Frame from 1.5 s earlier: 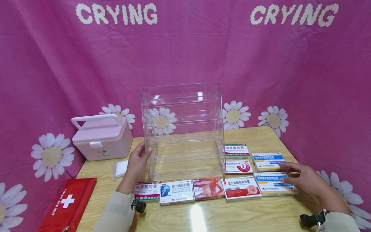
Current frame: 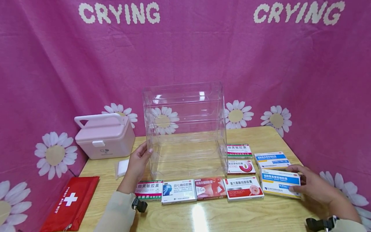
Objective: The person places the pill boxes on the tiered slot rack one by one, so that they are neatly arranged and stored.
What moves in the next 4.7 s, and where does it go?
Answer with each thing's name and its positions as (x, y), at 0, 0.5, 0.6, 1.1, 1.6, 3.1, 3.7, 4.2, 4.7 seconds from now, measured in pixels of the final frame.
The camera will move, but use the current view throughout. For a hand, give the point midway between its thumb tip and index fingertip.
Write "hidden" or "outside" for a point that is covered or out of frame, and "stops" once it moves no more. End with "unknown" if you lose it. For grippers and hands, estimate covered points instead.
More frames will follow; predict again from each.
blue and white pill box: (281, 183) (281, 179) (282, 177) (265, 152) (224, 109) (169, 90) (162, 92) stops
right hand: (285, 176) (290, 170) (290, 168) (277, 145) (238, 103) (182, 82) (177, 84) (195, 100) (237, 140)

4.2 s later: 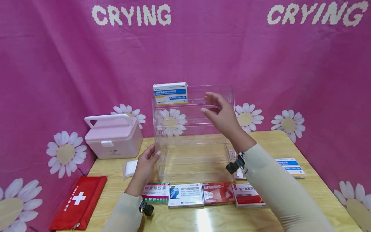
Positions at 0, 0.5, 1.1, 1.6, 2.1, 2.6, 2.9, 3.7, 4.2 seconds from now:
blue and white pill box: (288, 168) (288, 168) (288, 168) (282, 166) (286, 166) (287, 166) (285, 161) (266, 109) (235, 81)
right hand: (205, 102) (248, 144) (279, 158) (284, 162) (291, 160) (296, 157) (296, 156) (283, 106) (254, 76)

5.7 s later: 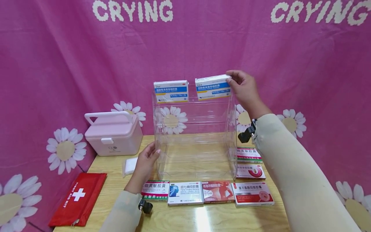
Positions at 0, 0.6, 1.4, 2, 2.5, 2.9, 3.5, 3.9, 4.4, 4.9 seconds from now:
white, pink and green pill box: (249, 155) (249, 155) (249, 155) (249, 155) (248, 154) (250, 153) (255, 150) (255, 151) (261, 141) (262, 118)
right hand: (227, 78) (226, 80) (238, 82) (252, 144) (252, 149) (254, 147) (265, 147) (267, 147) (274, 140) (279, 118)

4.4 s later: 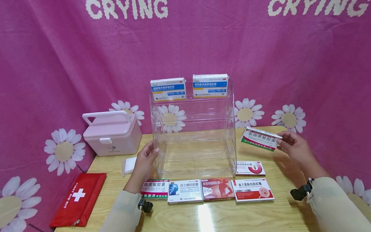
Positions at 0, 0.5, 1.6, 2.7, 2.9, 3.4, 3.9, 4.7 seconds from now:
white, pink and green pill box: (260, 139) (260, 114) (196, 103) (172, 111) stops
right hand: (274, 137) (278, 115) (211, 97) (189, 104) (189, 105) (189, 106) (198, 105) (247, 152)

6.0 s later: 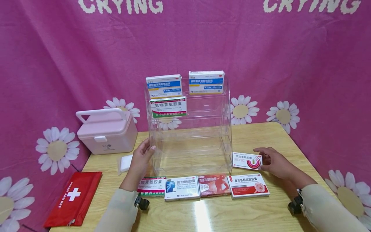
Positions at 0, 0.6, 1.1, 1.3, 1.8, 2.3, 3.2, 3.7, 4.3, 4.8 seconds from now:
white pill box with red swirl: (247, 161) (250, 161) (251, 161) (253, 158) (248, 125) (214, 100) (206, 103) (204, 105) stops
right hand: (254, 157) (259, 157) (261, 158) (263, 154) (261, 125) (231, 96) (218, 96) (215, 101) (218, 102) (243, 145)

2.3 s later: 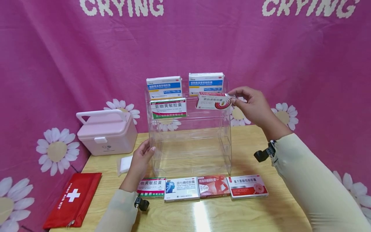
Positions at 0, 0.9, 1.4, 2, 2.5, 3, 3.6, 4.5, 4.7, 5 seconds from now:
white pill box with red swirl: (214, 101) (205, 104) (203, 107) stops
right hand: (230, 98) (218, 97) (215, 103) (217, 103) (242, 146) (251, 178) (254, 183) (263, 176) stops

